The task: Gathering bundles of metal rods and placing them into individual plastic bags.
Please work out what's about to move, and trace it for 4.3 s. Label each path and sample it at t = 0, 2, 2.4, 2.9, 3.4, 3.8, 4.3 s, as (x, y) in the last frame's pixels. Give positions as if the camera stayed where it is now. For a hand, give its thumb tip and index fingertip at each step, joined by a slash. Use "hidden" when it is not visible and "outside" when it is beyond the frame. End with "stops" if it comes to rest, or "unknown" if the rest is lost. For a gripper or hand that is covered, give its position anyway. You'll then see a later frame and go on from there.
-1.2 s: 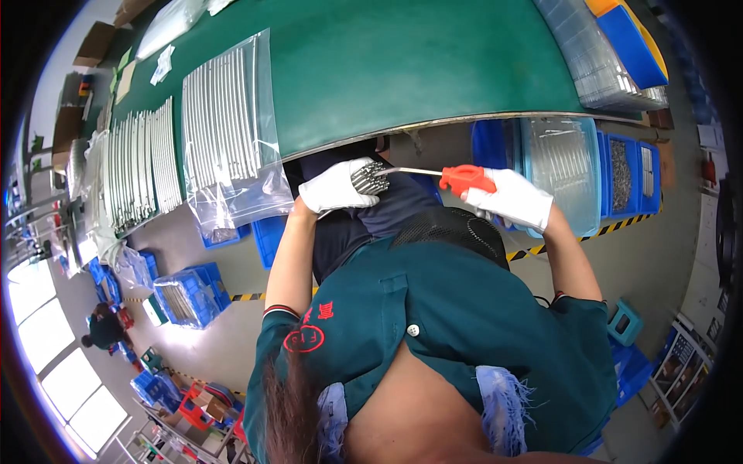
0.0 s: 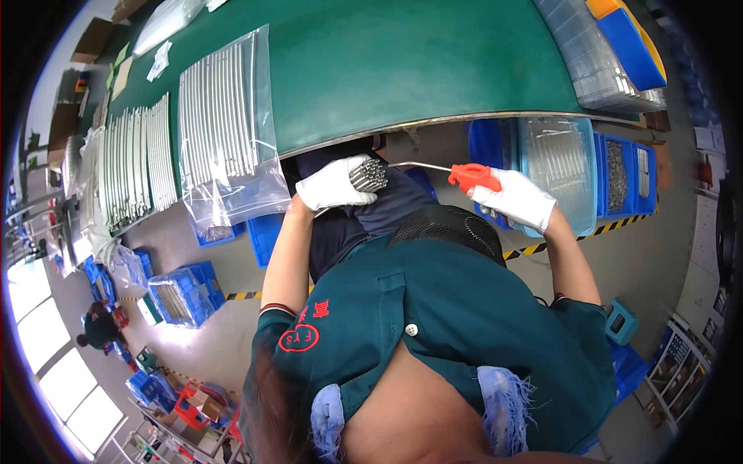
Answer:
red air blow gun: (474, 177) (470, 182) (468, 185) (462, 173) (498, 194) (554, 200) (533, 226)
right hand: (468, 193)/(467, 186) (465, 201)/(464, 196) (465, 197)/(462, 188) (450, 186)/(446, 170) (492, 208)/(488, 201) (544, 200)/(541, 198) (523, 228)/(535, 223)

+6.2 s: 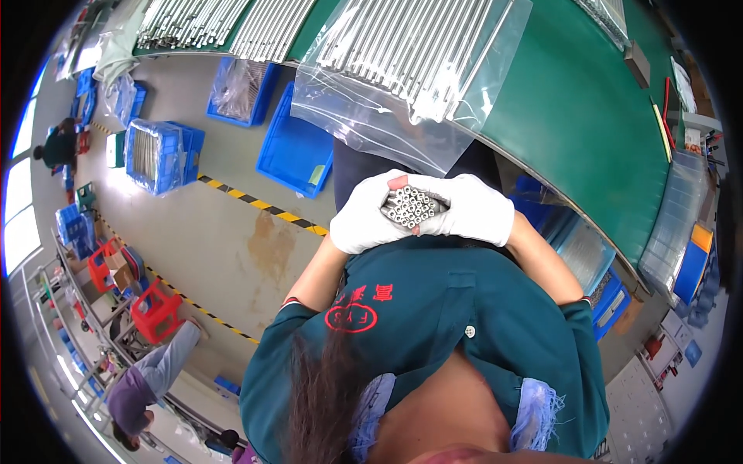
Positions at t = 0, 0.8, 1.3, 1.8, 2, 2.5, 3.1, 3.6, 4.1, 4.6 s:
bundle of metal rods: (409, 206) (405, 196) (399, 197) (403, 202) (401, 209) (395, 210) (401, 201) (400, 199) (408, 201) (374, 151)
left hand: (423, 234)/(419, 190) (421, 219)/(410, 174) (385, 233)/(414, 198) (391, 235)/(414, 190) (393, 234)/(415, 195) (387, 238)/(408, 196) (403, 228)/(417, 191) (395, 228)/(411, 188) (401, 227)/(415, 189) (400, 160)/(390, 137)
right hand: (417, 233)/(395, 181) (414, 225)/(398, 175) (395, 230)/(383, 171) (401, 236)/(388, 175) (406, 245)/(387, 175) (402, 247)/(377, 168) (406, 234)/(386, 160) (408, 235)/(387, 159) (414, 236)/(390, 164) (402, 206)/(408, 149)

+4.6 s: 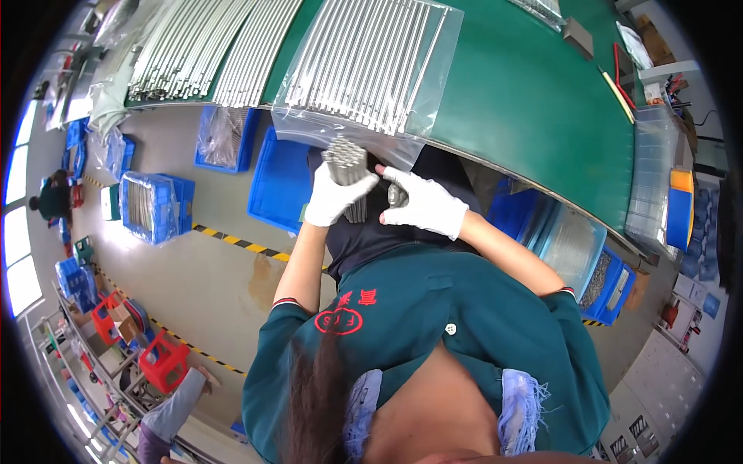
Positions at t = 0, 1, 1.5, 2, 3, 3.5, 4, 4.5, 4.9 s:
bundle of metal rods: (349, 176) (562, 83) (551, 41) (552, 40) (424, 193) (409, 200) (428, 193) (441, 186) (444, 188)
left hand: (374, 181)/(363, 162) (502, 58)/(548, 79) (548, 91)/(520, 31) (546, 92)/(551, 53) (412, 192)/(419, 180) (411, 207)/(410, 183) (446, 195)/(449, 180) (442, 191)/(449, 173) (447, 195)/(458, 184)
right hand: (382, 222)/(381, 170) (534, 70)/(559, 46) (529, 35)/outside (525, 20)/outside (467, 182)/(457, 180) (419, 191)/(420, 183) (464, 191)/(460, 178) (482, 316)/(474, 329) (513, 297)/(513, 298)

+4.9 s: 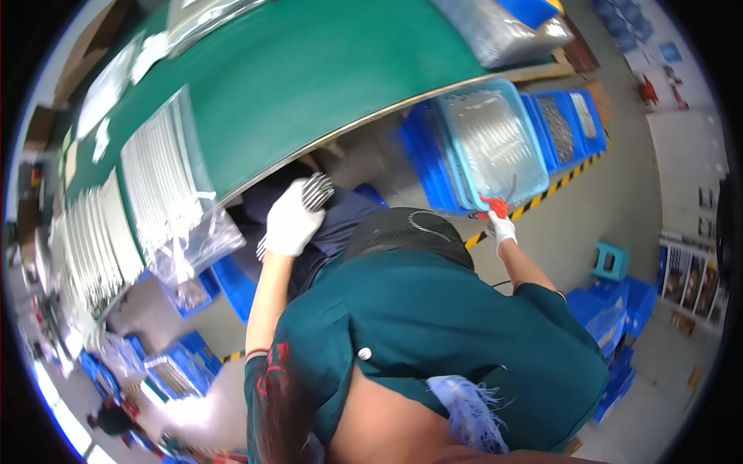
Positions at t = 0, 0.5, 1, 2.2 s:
red air blow gun: (496, 208) (506, 207) (411, 192) (377, 169)
left hand: (319, 199)/(320, 184) (320, 205)/(312, 184) (314, 207)/(302, 188) (314, 220)/(312, 202)
right hand: (487, 210)/(491, 209) (500, 213)/(507, 199) (424, 210)/(421, 181) (391, 187)/(389, 178)

